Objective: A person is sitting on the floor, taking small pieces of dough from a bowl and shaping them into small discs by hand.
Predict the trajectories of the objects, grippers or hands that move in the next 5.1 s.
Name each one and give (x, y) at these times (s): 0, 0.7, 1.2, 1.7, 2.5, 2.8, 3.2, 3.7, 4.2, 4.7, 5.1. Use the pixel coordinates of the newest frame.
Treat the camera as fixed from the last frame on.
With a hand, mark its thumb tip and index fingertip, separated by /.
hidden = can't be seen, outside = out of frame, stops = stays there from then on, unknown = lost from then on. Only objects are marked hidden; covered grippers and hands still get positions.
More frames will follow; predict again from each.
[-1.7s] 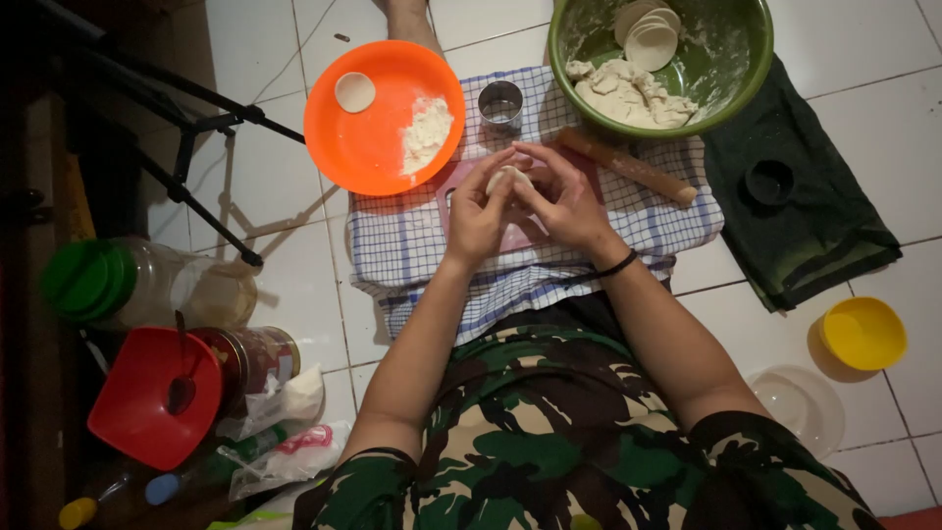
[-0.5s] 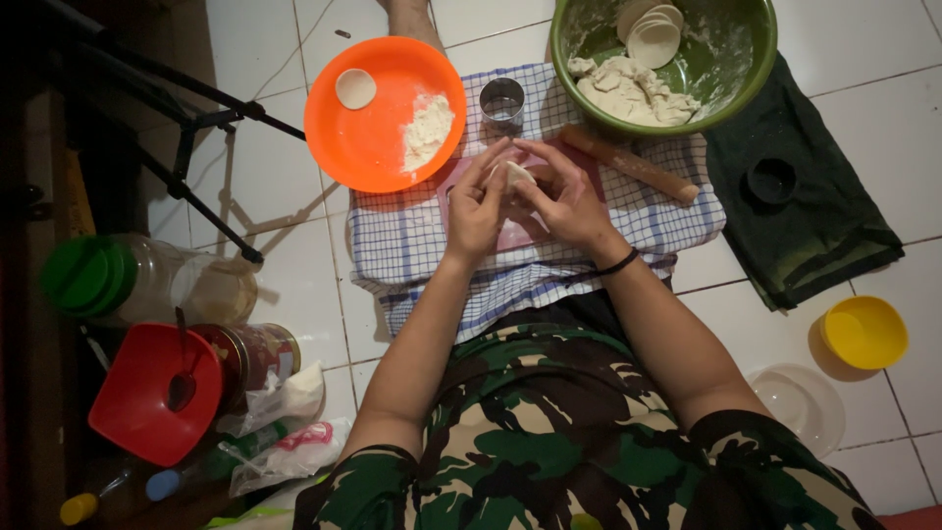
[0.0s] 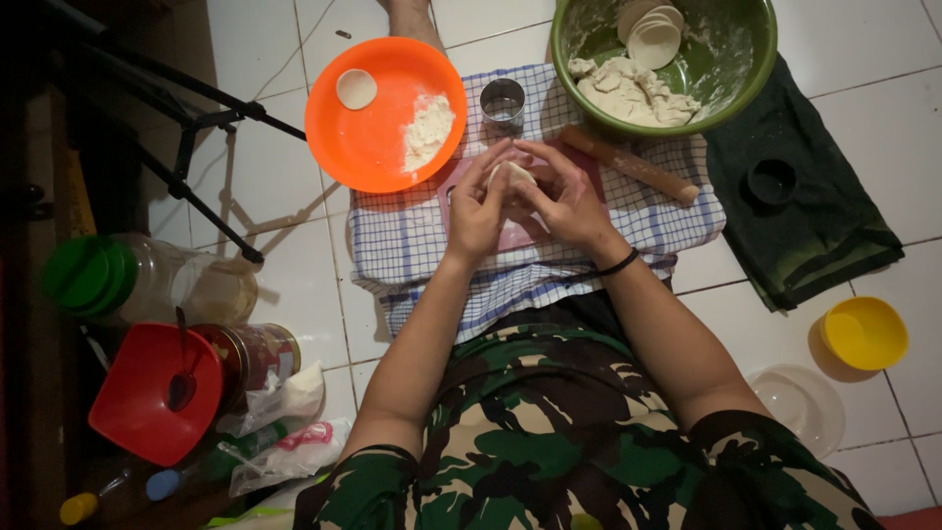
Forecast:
left hand: (510, 169)/(510, 135) (508, 166)/(517, 139) (509, 172)/(511, 151) (516, 172)/(522, 159) (501, 170)/(512, 161) (518, 170)/(524, 147) (503, 166)/(516, 154) (475, 157)/(486, 151) (479, 159)/(491, 153) (479, 162)/(492, 152) (503, 167)/(519, 151)
right hand: (512, 187)/(508, 140) (508, 196)/(508, 146) (505, 205)/(502, 141) (508, 206)/(504, 143) (499, 220)/(497, 141) (515, 191)/(521, 133) (513, 190)/(517, 138) (535, 167)/(543, 121) (549, 158)/(535, 127) (516, 185)/(518, 155) (512, 194)/(517, 200)

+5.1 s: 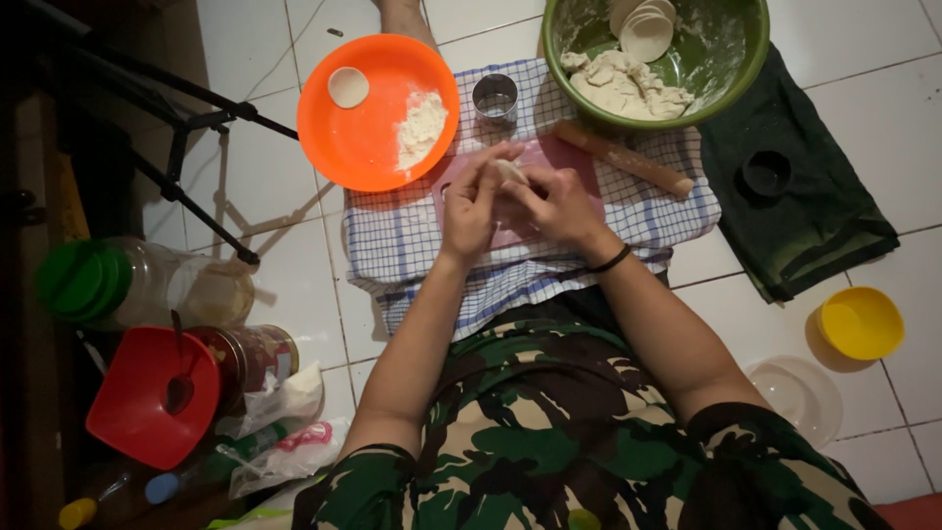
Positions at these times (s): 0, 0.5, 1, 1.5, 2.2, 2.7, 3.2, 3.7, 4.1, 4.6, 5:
left hand: (498, 162)/(513, 145) (493, 159)/(511, 146) (498, 164)/(498, 134) (513, 167)/(511, 138) (507, 165)/(519, 147) (494, 165)/(495, 155) (492, 162)/(506, 144) (509, 164)/(509, 137) (497, 166)/(514, 148) (500, 166)/(511, 145) (499, 162)/(508, 136)
right hand: (508, 189)/(513, 195) (497, 202)/(508, 194) (520, 167)/(521, 161) (516, 176)/(513, 168) (504, 193)/(510, 198) (508, 182)/(511, 188) (505, 186)/(508, 191) (510, 178)/(509, 183) (494, 202)/(505, 194) (505, 185)/(510, 186) (504, 180)/(509, 183)

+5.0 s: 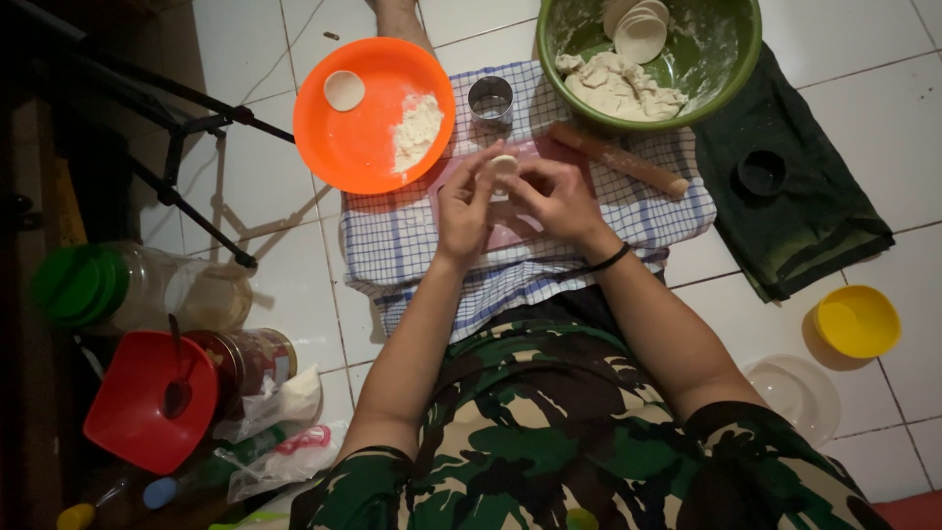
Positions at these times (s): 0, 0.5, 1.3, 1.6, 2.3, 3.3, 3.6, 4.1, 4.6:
small white dough disc: (502, 166) (497, 182) (509, 178) (508, 179) (491, 186) (503, 178) (493, 185) (498, 181) (506, 178)
left hand: (493, 165)/(501, 139) (501, 170)/(512, 159) (497, 169)/(503, 164) (502, 170)/(510, 150) (504, 176)/(498, 136) (489, 164)/(499, 150) stops
right hand: (499, 182)/(503, 186) (487, 203)/(506, 206) (495, 193)/(504, 194) (503, 190)/(510, 193) (489, 203)/(514, 213) (498, 193)/(511, 200) stops

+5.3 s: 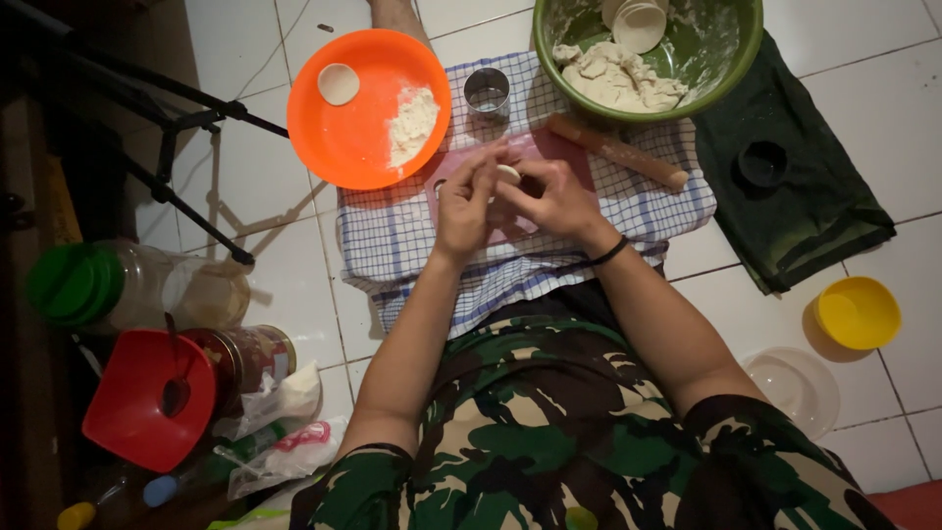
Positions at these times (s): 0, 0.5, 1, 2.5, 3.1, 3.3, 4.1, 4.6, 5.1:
left hand: (492, 162)/(505, 140) (494, 165)/(504, 135) (504, 168)/(516, 146) (508, 163)/(504, 158) (508, 167)/(496, 151) (504, 166)/(497, 159) (504, 162)/(508, 155) (506, 165)/(505, 163) (520, 175)/(517, 174)
right hand: (496, 192)/(505, 193) (501, 186)/(502, 185) (500, 183)/(501, 178) (508, 170)/(512, 151) (507, 182)/(509, 157) (494, 199)/(496, 162) (506, 179)/(506, 151) (498, 187)/(505, 152) (501, 197)/(492, 152)

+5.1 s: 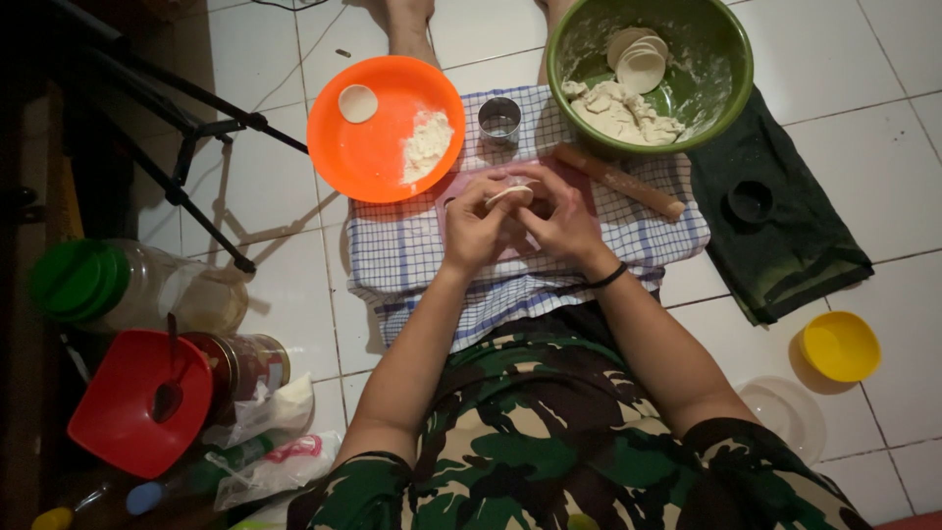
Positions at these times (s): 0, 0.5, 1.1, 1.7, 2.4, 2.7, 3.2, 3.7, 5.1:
left hand: (525, 194)/(522, 193) (517, 184)/(507, 168) (509, 178)/(508, 169) (510, 180)/(503, 168) (502, 175)/(497, 169) (514, 187)/(507, 172) (509, 189)/(507, 188) (511, 182)/(506, 176) (512, 186)/(514, 185)
right hand: (504, 214)/(499, 171) (509, 191)/(516, 164) (505, 204)/(508, 173) (515, 189)/(517, 172) (513, 184)/(515, 178) (524, 180)/(527, 173) (517, 188)/(517, 178) (510, 204)/(513, 180) (517, 193)/(519, 189)

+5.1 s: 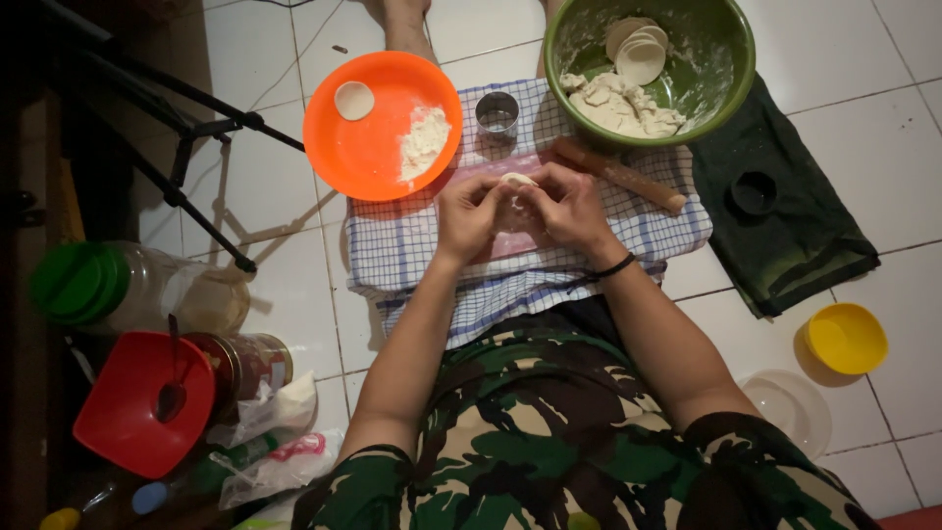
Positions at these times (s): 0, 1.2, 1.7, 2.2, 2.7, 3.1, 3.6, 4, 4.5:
left hand: (510, 181)/(511, 181) (510, 169)/(506, 165) (516, 170)/(506, 163) (515, 174)/(514, 167) (511, 169)/(504, 152) (520, 167)/(519, 163) (518, 161)/(515, 158) (525, 166)/(521, 159) (514, 160)/(514, 154)
right hand: (515, 189)/(517, 185) (529, 163)/(527, 157) (517, 173)/(514, 168) (515, 180)/(516, 176) (522, 171)/(521, 171) (525, 168)/(523, 168) (522, 166)/(520, 163) (520, 176)/(519, 169) (515, 184)/(518, 168)

